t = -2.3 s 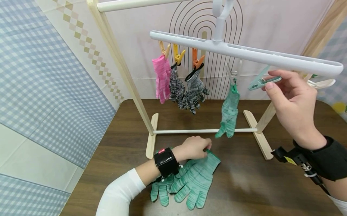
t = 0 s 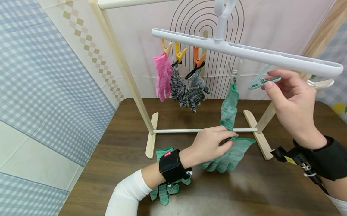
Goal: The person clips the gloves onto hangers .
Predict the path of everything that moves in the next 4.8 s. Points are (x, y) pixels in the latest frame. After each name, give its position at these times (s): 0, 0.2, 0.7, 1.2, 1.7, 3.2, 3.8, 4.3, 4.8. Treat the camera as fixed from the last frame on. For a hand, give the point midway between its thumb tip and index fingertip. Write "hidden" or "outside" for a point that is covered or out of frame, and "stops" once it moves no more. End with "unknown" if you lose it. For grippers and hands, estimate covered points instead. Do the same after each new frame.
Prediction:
green knit glove: (230, 154) (234, 152) (234, 145) (234, 141) (233, 138) (234, 133) (236, 127) (239, 124) (241, 120)
left hand: (236, 138) (237, 135) (238, 127) (236, 121) (234, 119) (233, 115) (234, 109) (236, 105) (237, 100)
right hand: (267, 79) (268, 79) (269, 79) (270, 79) (273, 79) (279, 75) (278, 71) (280, 75) (279, 77)

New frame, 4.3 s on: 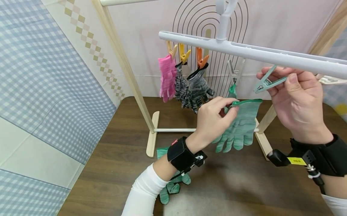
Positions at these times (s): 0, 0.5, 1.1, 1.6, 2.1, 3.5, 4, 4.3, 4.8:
white plastic clip hanger: (240, 50) (240, 51) (239, 52) (239, 51) (239, 51) (232, 51) (230, 52) (230, 52) (230, 54)
left hand: (238, 105) (239, 100) (241, 99) (242, 99) (245, 96) (237, 99) (235, 100) (233, 101) (232, 104)
right hand: (284, 74) (282, 77) (280, 76) (279, 74) (279, 76) (272, 82) (268, 85) (267, 87) (270, 97)

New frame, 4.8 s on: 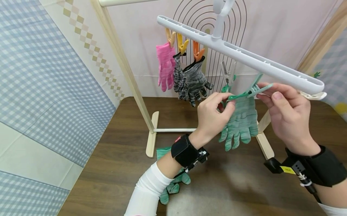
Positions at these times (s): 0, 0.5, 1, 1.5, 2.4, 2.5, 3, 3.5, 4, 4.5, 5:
left hand: (234, 99) (233, 100) (233, 99) (231, 99) (231, 101) (231, 101) (231, 103) (230, 104) (232, 105) (232, 108) (224, 107)
right hand: (271, 91) (275, 96) (278, 100) (280, 102) (296, 101) (294, 101) (290, 103) (288, 105) (286, 106) stops

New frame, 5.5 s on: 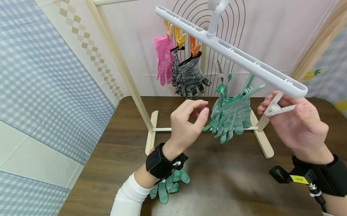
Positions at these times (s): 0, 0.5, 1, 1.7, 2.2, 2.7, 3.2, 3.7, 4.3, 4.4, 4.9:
left hand: (208, 107) (204, 111) (201, 116) (192, 125) (183, 129) (179, 133) (173, 135) (171, 139) (170, 143) (170, 143) (170, 146)

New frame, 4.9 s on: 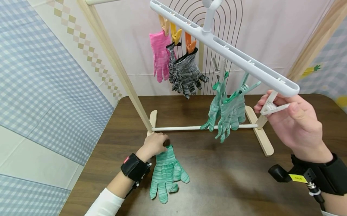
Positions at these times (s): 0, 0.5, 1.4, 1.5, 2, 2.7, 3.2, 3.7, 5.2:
green knit glove: (167, 172) (167, 173) (174, 171) (176, 170) (184, 168) (200, 162) (216, 156) (225, 152) (246, 138)
left hand: (169, 144) (168, 149) (177, 146) (179, 145) (187, 145) (201, 145) (213, 140) (223, 136) (244, 119)

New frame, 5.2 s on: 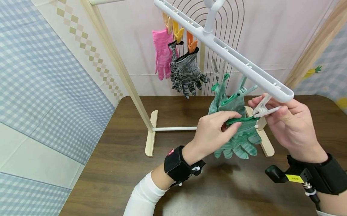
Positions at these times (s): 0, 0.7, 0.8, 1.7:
left hand: (241, 120) (246, 119) (247, 118) (251, 113)

